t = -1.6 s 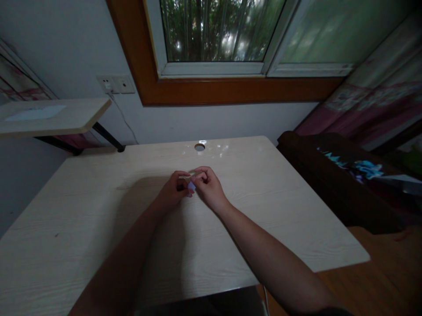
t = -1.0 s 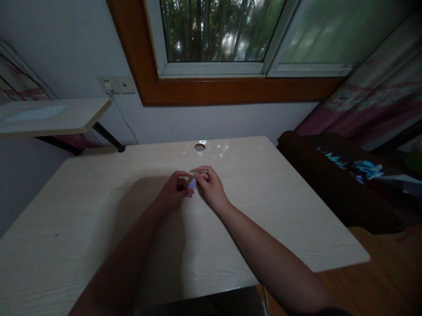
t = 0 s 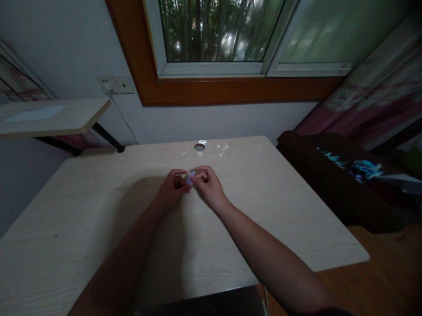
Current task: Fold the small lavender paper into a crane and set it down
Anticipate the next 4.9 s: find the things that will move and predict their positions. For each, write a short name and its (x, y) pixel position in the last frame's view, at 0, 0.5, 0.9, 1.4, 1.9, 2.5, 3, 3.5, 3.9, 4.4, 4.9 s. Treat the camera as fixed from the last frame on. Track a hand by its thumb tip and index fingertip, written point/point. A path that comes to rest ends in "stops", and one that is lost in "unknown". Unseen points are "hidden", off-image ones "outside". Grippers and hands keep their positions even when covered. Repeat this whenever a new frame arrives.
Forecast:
left hand: (193, 187)/(186, 174) (192, 186)/(185, 174) (192, 186)/(185, 173) (192, 187)/(186, 173) (192, 187)/(186, 173) (188, 182)/(184, 174) (185, 180)/(182, 174) (178, 176)/(174, 170) (179, 176)/(175, 170) (181, 179)/(185, 177) (186, 185)/(187, 178)

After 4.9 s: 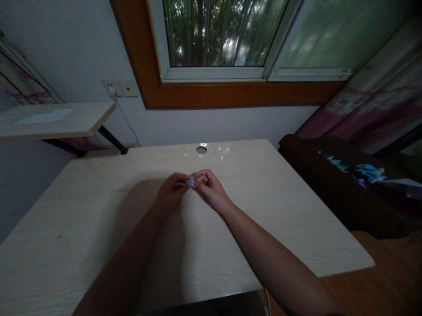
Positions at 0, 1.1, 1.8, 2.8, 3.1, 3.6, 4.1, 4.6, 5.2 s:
right hand: (196, 185)/(197, 177) (195, 183)/(194, 181) (194, 184)/(191, 183) (193, 184)/(191, 184) (192, 185)/(193, 182) (193, 184)/(196, 179) (195, 182)/(197, 174) stops

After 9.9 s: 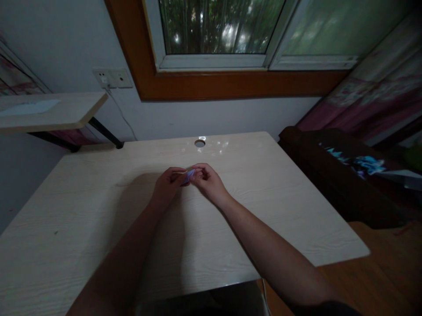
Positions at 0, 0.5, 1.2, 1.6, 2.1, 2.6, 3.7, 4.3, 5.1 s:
left hand: (187, 175)/(184, 172) (188, 176)/(186, 174) (190, 178)/(187, 173) (190, 179)/(186, 173) (191, 180)/(187, 175) (192, 180)/(188, 176) (187, 178)/(186, 182) (189, 177)/(189, 179) (188, 177)/(186, 177)
right hand: (191, 178)/(193, 169) (191, 178)/(193, 169) (191, 177)/(191, 172) (192, 175)/(192, 175) (193, 175)/(192, 177) (195, 173)/(193, 177) (191, 175)/(189, 176) (192, 176)/(191, 176) (191, 180)/(191, 179)

